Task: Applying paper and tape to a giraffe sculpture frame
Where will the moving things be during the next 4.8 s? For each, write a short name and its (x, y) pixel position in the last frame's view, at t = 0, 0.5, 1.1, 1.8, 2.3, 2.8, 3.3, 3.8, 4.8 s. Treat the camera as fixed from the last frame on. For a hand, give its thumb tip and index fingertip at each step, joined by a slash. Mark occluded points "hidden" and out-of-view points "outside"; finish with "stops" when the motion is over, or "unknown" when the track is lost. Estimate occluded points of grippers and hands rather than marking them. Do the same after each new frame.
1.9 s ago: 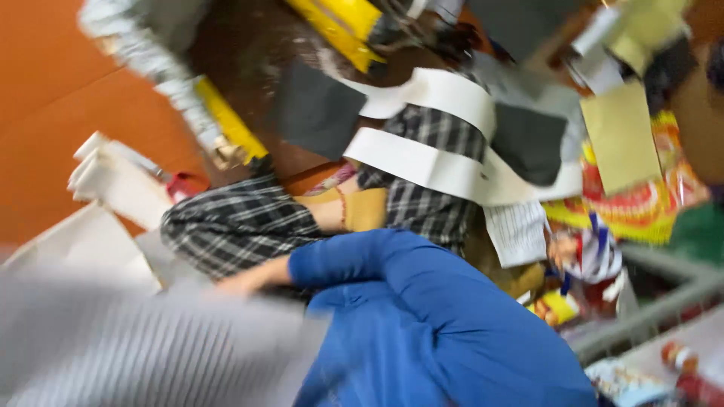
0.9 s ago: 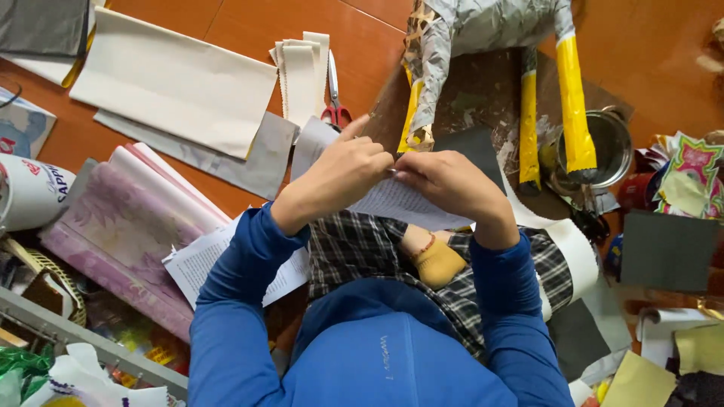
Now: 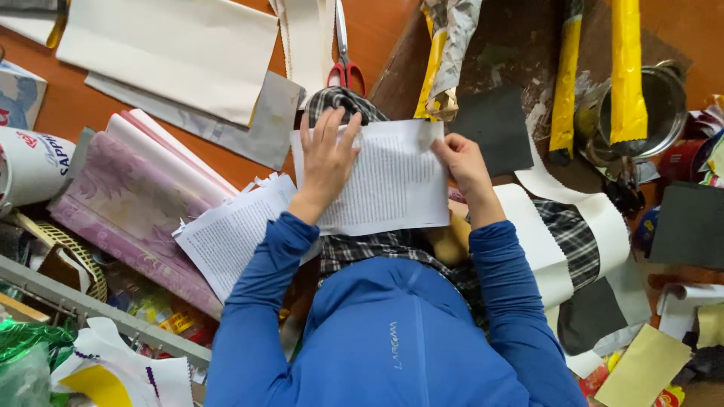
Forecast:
giraffe sculpture frame: (458, 34) (458, 34) (458, 34) (458, 34) (458, 34) (458, 34) (458, 34) (458, 34) outside
printed paper sheet: (376, 177) (390, 167) (421, 170) (476, 134) (495, 134) (471, 170) (434, 139) (425, 99) (471, 99)
torn piece of printed paper: hidden hidden (343, 152) (248, 210) (271, 219) stops
black paper square: (490, 128) (490, 128) (490, 128) hidden hidden hidden (391, 171) (432, 128) (453, 155)
left hand: (360, 146)/(358, 127) (370, 150)/(368, 122) (364, 156)/(364, 126) (280, 196)/(270, 167) (415, 155)/(424, 145) (438, 138)/(430, 135) (404, 128)/(418, 126) (433, 136)/(423, 117) (485, 109)/(473, 99)
right hand: (434, 144)/(438, 151) (436, 145)/(439, 153) (455, 170)/(457, 171) (509, 128)/(516, 134) (523, 136)/(529, 128) (496, 161)/(514, 132) (484, 170)/(506, 117) (471, 115)/(478, 116) (472, 97)/(470, 107)

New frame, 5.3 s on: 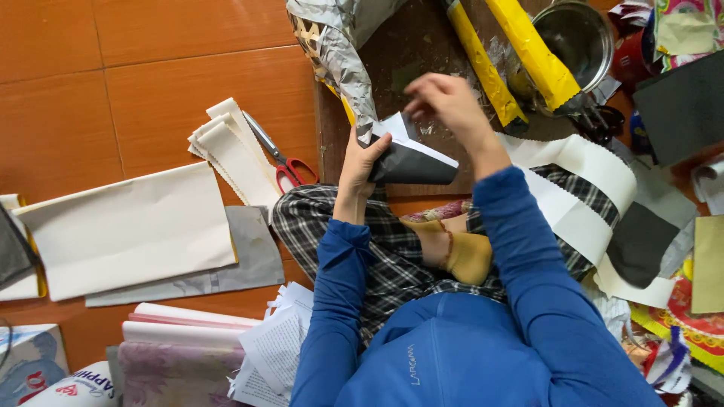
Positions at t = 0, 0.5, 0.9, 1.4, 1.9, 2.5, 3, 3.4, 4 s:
giraffe sculpture frame: (339, 40) (371, 38) (379, 43) (382, 27) (366, 46) (377, 50) (377, 52) (444, 44) (370, 63)
printed paper sheet: (396, 129) (391, 130) (391, 126) (383, 128) (374, 130) (371, 128) (367, 129) (369, 129) (357, 120)
black paper square: (413, 164) (413, 160) (388, 167) (389, 169) (374, 149) (376, 163) (373, 165) (375, 164) (365, 157)
left hand: (389, 137)/(373, 118) (400, 134)/(378, 119) (390, 132)/(377, 118) (388, 146)/(380, 120) (394, 141)/(376, 122) (389, 141)/(374, 123) (385, 142)/(367, 119) (392, 141)/(373, 118) (370, 129)/(353, 108)
right hand: (416, 90)/(404, 97) (399, 147)/(386, 149) (385, 129)/(403, 102) (345, 101)/(361, 58) (381, 147)/(393, 104) (368, 181)/(380, 132) (389, 182)/(387, 120) (392, 178)/(375, 109) (495, 146)/(504, 142)

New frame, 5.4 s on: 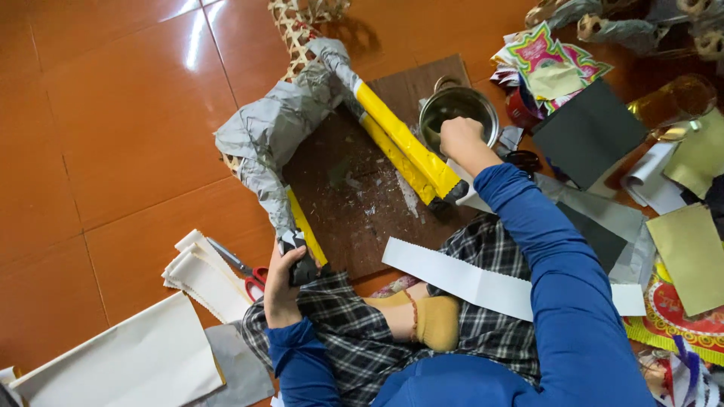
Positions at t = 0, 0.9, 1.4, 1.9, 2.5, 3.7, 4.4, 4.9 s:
giraffe sculpture frame: (288, 119) (269, 162) (272, 152) (271, 149) (271, 160) (273, 172) (271, 167) (278, 180)
black paper square: (300, 266) (316, 261) (323, 265) (325, 266) (330, 270) (343, 269) stops
yellow paper strip with white back: (469, 190) (416, 216) (337, 252) (338, 250) (308, 255) (346, 242) (351, 247) (315, 248)
left hand: (305, 248)/(293, 229) (316, 243)/(298, 226) (314, 240)/(307, 228) (306, 239)/(307, 228) (305, 254)/(306, 248) (324, 257)/(317, 244) (339, 249)/(331, 246) (303, 249)/(325, 237)
right hand: (445, 142)/(451, 140) (369, 224)/(354, 199) (314, 256)/(282, 250) (312, 260)/(288, 250) (328, 267)/(306, 253) (351, 240)/(362, 245) (321, 266)/(328, 228) (307, 256)/(319, 218)

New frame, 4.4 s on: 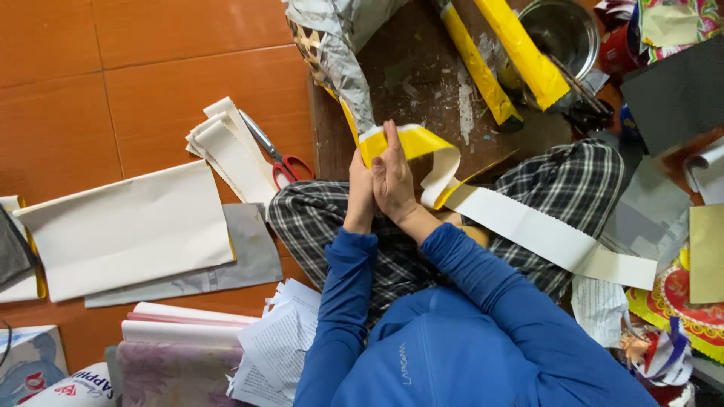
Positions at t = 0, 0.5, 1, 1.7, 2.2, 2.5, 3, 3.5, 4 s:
giraffe sculpture frame: (339, 34) (339, 56) (334, 48) (347, 5) (343, 18) outside outside (350, 48) (342, 44)
black paper square: (385, 174) (384, 173) (376, 169) (376, 173) (375, 176) (377, 183) (383, 189) (388, 194) (376, 195)
yellow paper strip with white back: (419, 144) (370, 142) (395, 114) (300, 146) (419, 101) (385, 131) (410, 122) (408, 134) (324, 165)
left hand: (389, 150)/(378, 147) (354, 139)/(373, 137) (329, 157)/(281, 152) (291, 138)/(272, 130) (369, 138)/(344, 133) (386, 146)/(371, 140) (387, 150)/(375, 147) (401, 176)/(365, 145) (300, 158)/(253, 162)
right hand: (375, 159)/(389, 122) (348, 152)/(366, 118) (349, 151)/(357, 130) (340, 163)/(357, 112) (373, 128)/(382, 133) (384, 133)/(388, 129) (393, 156)/(392, 139) (359, 151)/(363, 153) (350, 147)/(353, 140)

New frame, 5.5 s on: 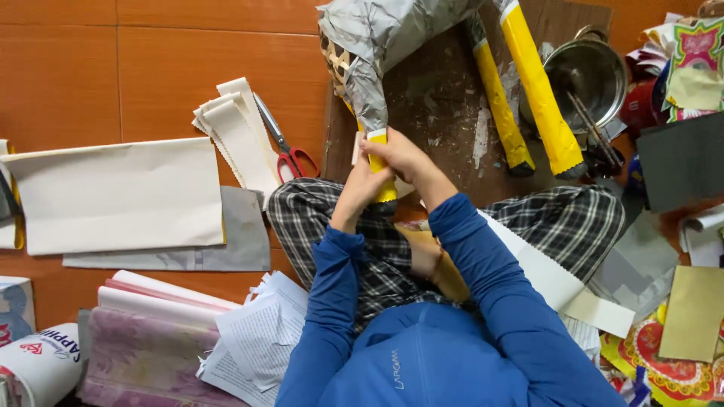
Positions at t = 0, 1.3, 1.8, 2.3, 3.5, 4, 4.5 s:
giraffe sculpture frame: (390, 40) (396, 16) (386, 23) (388, 21) (422, 14) (415, 8) outside
yellow paper strip with white back: (380, 170) (392, 123) (370, 143) (373, 154) (374, 131) (378, 144) (371, 112)
left hand: (399, 168)/(372, 135) (384, 138)/(363, 119) (388, 142)/(357, 118) (386, 139)/(339, 110) (371, 68)/(363, 61) (371, 56)/(351, 57) (321, 184)/(309, 142)
right hand: (356, 143)/(368, 140) (416, 118)/(415, 117) (420, 123)/(409, 132) (369, 92)/(364, 105) (375, 91)/(371, 108) (373, 151)/(374, 128) (385, 185)/(361, 144)

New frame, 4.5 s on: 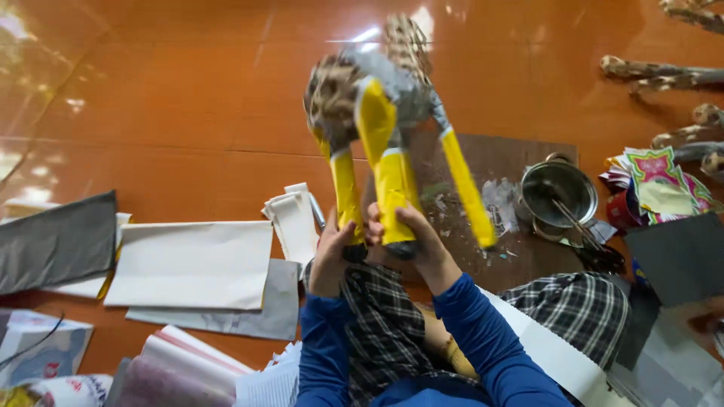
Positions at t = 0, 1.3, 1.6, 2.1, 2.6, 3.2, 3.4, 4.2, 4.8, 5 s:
giraffe sculpture frame: (373, 113) (353, 115) (353, 109) (365, 112) (361, 113) (360, 109) (355, 109) (357, 126) (365, 122) (365, 124)
black paper square: (402, 249) (408, 261) (406, 261) (405, 259) (405, 260) (407, 257) (408, 255) (425, 271) (434, 260) (439, 259)
yellow paper strip with white back: (390, 175) (394, 185) (392, 181) (390, 176) (387, 177) (393, 176) (393, 174) (405, 195) (413, 194) (415, 195)
left hand: (353, 223)/(349, 203) (329, 226)/(314, 201) (333, 209)/(302, 175) (379, 84)/(378, 78) (372, 84)/(366, 84) (373, 104)/(378, 84) (334, 159)/(305, 129) (334, 193)/(288, 161) (363, 157)/(316, 111) (362, 157)/(316, 112)
right hand: (395, 208)/(383, 190) (393, 227)/(393, 191) (389, 222)/(392, 189) (387, 221)/(391, 187) (385, 223)/(389, 190) (391, 219)/(394, 186) (402, 217)/(400, 186) (420, 171)/(432, 141) (402, 110)/(425, 104) (402, 113)/(425, 106)

